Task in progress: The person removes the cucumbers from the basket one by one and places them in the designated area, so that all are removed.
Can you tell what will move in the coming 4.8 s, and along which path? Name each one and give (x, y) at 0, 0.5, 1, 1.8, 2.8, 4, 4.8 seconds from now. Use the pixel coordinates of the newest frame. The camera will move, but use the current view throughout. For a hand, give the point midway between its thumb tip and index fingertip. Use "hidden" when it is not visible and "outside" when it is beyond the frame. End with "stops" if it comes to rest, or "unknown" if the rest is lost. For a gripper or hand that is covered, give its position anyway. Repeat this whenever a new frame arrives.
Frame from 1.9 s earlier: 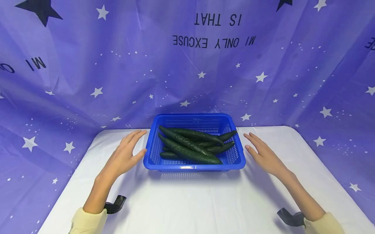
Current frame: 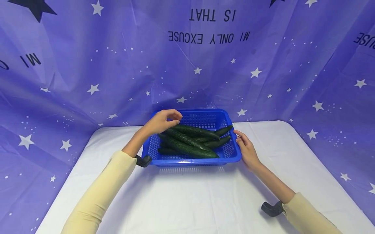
dark green cucumber: (191, 131) (191, 131) (191, 131) (192, 129) (191, 129) (195, 115) (173, 106)
left hand: (180, 121) (187, 123) (192, 126) (191, 129) (190, 128) (196, 115) (170, 107)

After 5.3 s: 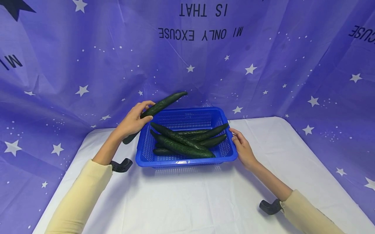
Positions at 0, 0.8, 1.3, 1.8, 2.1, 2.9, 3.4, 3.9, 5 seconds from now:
dark green cucumber: (153, 110) (134, 123) (125, 136) (124, 147) (125, 151) (126, 155) (126, 155) (128, 155) (128, 180)
left hand: (152, 110) (134, 121) (125, 132) (124, 143) (124, 146) (126, 148) (127, 148) (128, 149) (130, 130)

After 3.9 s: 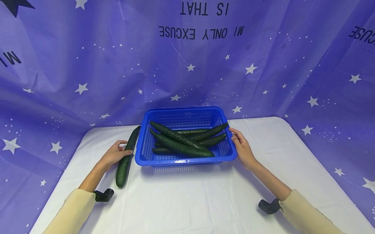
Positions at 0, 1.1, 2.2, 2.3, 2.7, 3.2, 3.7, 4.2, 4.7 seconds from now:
dark green cucumber: (177, 137) (177, 137) (177, 137) (177, 137) (177, 137) (177, 137) (180, 137) (181, 134) (182, 129)
left hand: (127, 148) (129, 129) (176, 131) (177, 132) (182, 134) (182, 138) (181, 139) (183, 136) (184, 131)

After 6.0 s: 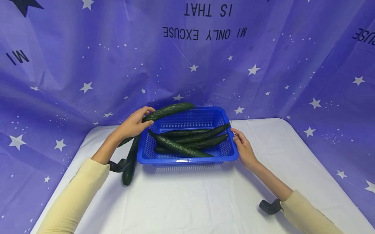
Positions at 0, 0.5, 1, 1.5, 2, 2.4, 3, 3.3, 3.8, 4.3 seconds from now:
dark green cucumber: (152, 117) (132, 124) (120, 135) (114, 147) (114, 153) (116, 154) stops
left hand: (153, 117) (132, 122) (121, 131) (115, 140) (116, 145) (117, 147) (120, 149) (119, 148) (125, 131) (157, 131)

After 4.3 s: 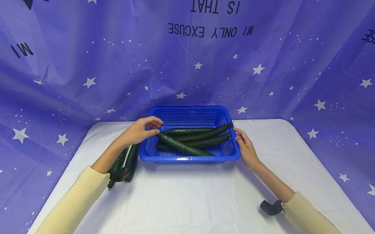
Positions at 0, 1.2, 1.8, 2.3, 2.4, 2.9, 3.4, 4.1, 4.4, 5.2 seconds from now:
dark green cucumber: (180, 147) (180, 147) (181, 147) (181, 147) (181, 147) (182, 137) (168, 130) (139, 125) (130, 130) (114, 145)
left hand: (159, 128) (188, 147) (187, 150) (186, 150) (186, 150) (186, 139) (173, 130) (142, 122) (132, 124) (115, 136)

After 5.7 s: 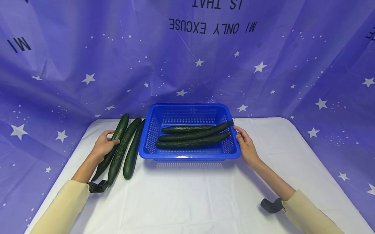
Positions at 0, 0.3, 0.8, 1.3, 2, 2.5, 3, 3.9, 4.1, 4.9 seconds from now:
left hand: (114, 135) (114, 137) (115, 137) (115, 138) (112, 137) (113, 128) (142, 115) (180, 116) (183, 119) (194, 124)

